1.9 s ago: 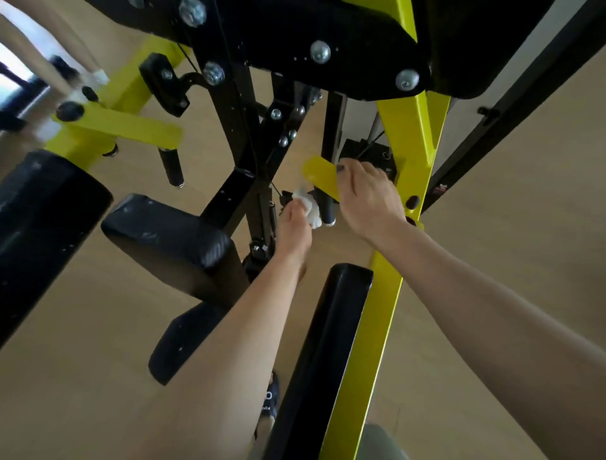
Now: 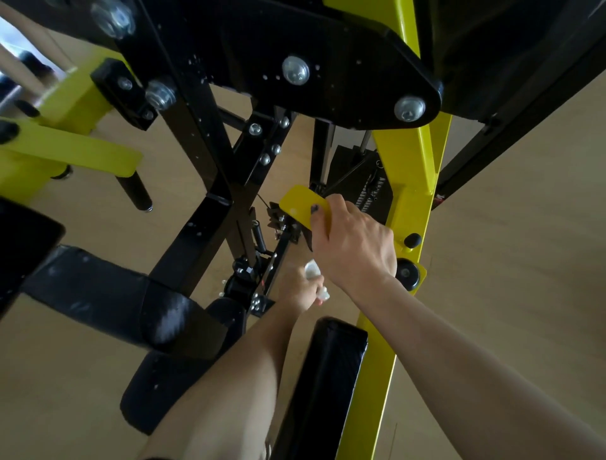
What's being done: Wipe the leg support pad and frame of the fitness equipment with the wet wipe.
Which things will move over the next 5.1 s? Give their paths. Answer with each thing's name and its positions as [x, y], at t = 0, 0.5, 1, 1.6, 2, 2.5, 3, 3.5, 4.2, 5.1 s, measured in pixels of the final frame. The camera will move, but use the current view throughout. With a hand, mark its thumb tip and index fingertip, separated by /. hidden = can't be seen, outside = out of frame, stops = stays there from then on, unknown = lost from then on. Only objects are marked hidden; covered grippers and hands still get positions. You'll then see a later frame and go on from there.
white wet wipe: [315, 278] [251, 291] [116, 292] [116, 292] [61, 251] [49, 269] [49, 299] [44, 304] hidden [133, 333]
left hand: [314, 282]/[317, 288] [229, 295]/[237, 302] [124, 345]/[159, 271] [111, 333]/[142, 277] [29, 263]/[66, 229] [26, 280]/[82, 265] [51, 284]/[68, 300] [24, 293]/[34, 278] [102, 337]/[115, 323] [122, 332]/[125, 327]
right hand: [319, 202]/[329, 209] [328, 213]/[331, 192] [150, 300]/[158, 270] [167, 293]/[148, 276] [166, 285]/[151, 284] [170, 289]/[151, 295] [171, 292]/[151, 296] [169, 294]/[160, 291] [172, 296]/[160, 296] [169, 296]/[152, 297]

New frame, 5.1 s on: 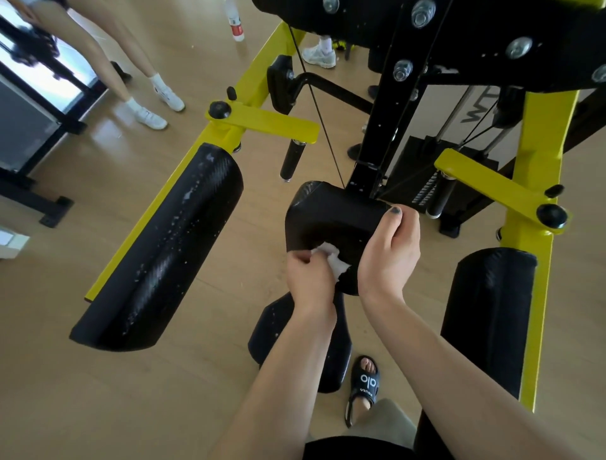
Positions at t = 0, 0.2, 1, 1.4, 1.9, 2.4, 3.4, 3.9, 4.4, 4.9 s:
white wet wipe: [329, 259] [309, 271] [361, 247] [349, 267] [363, 257] [403, 248] [365, 261] [289, 262] [298, 277] [304, 278]
left hand: [324, 257]/[320, 255] [295, 260]/[295, 262] [349, 248]/[348, 246] [355, 264]/[332, 254] [351, 254]/[361, 256] [398, 237]/[394, 252] [356, 249]/[359, 260] [277, 253]/[283, 255] [293, 270]/[294, 271] [304, 275]/[301, 274]
right hand: [398, 215]/[382, 217] [398, 213]/[381, 218] [393, 208]/[381, 215] [396, 211]/[382, 216] [399, 211]/[385, 225] [403, 205]/[382, 211] [400, 203]/[372, 210] [395, 203]/[376, 203] [397, 205]/[376, 216] [396, 205]/[378, 211]

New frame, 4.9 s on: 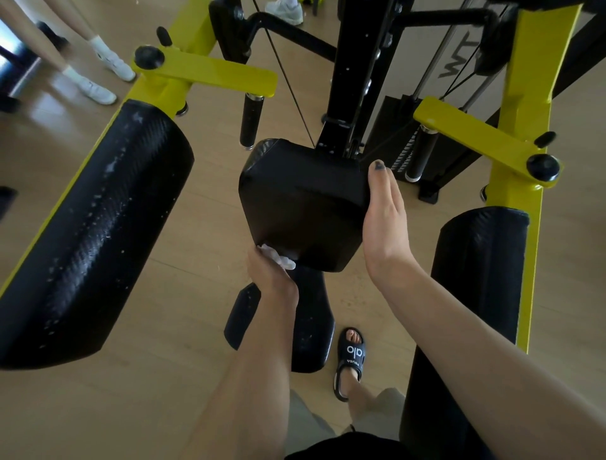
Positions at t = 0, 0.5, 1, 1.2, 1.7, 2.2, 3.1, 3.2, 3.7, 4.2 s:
white wet wipe: [276, 257] [302, 260] [334, 264] [339, 269] [330, 274] [316, 274] [270, 263] [245, 248] [147, 235] [118, 212]
right hand: [371, 164]/[350, 172] [376, 167]/[360, 177] [377, 165]/[363, 177] [377, 167]/[358, 177] [376, 166]/[358, 180] [374, 160]/[355, 160] [377, 161]/[355, 179] [392, 165]/[380, 164] [128, 223]/[152, 192] [134, 208]/[133, 193]

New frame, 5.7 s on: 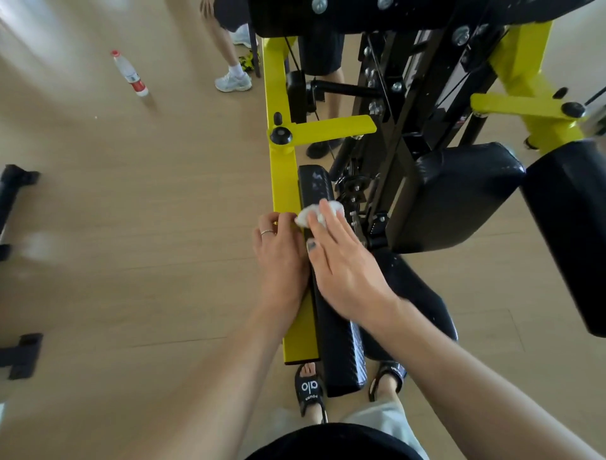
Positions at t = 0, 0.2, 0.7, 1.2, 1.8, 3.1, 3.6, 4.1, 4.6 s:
white wet wipe: [318, 213] [325, 265] [316, 183] [317, 197] [340, 313] [360, 286] [354, 311] [348, 263] [341, 227]
left hand: [297, 229]/[295, 225] [296, 231]/[294, 223] [293, 230]/[296, 225] [293, 230]/[296, 226] [291, 225]/[292, 214] [311, 225]/[302, 216] stops
right hand: [312, 239]/[312, 210] [322, 297]/[316, 257] [310, 204]/[311, 184] [317, 215]/[311, 189] [338, 340]/[326, 302] [369, 293]/[345, 298] [359, 319]/[337, 320] [360, 271]/[334, 269] [354, 231]/[329, 230]

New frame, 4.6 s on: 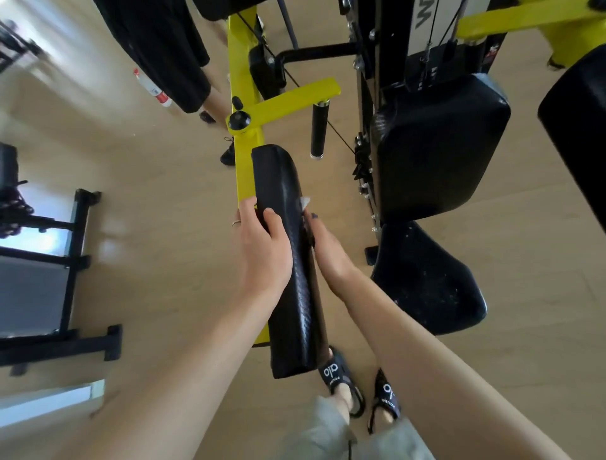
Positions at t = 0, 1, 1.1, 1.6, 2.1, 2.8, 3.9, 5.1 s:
white wet wipe: [305, 205] [298, 172] [298, 184] [296, 161] [308, 237] [328, 359] [273, 260] [379, 235]
left hand: [262, 208]/[257, 199] [249, 169]/[255, 178] [248, 171]/[255, 179] [248, 168]/[256, 179] [248, 167]/[254, 178] [253, 183]/[255, 187] [242, 266]/[259, 253] [355, 204]/[343, 194]
right hand: [315, 208]/[298, 210] [304, 178]/[295, 172] [306, 198]/[298, 184] [300, 170]/[291, 163] [308, 201]/[282, 214] [331, 346]/[317, 350] [269, 278]/[256, 259] [392, 221]/[381, 222]

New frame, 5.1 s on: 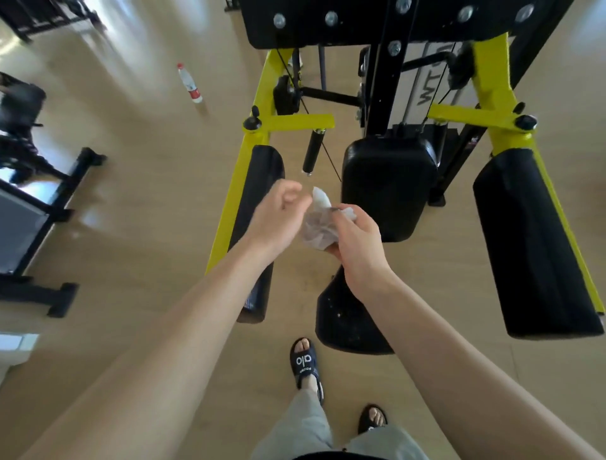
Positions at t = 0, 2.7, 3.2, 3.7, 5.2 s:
white wet wipe: [322, 221] hidden hidden [319, 196] [372, 142]
right hand: [333, 213]/[325, 212] [323, 116]/[319, 125] [315, 116]/[314, 123] [340, 112]/[333, 117] [379, 142]/[369, 143]

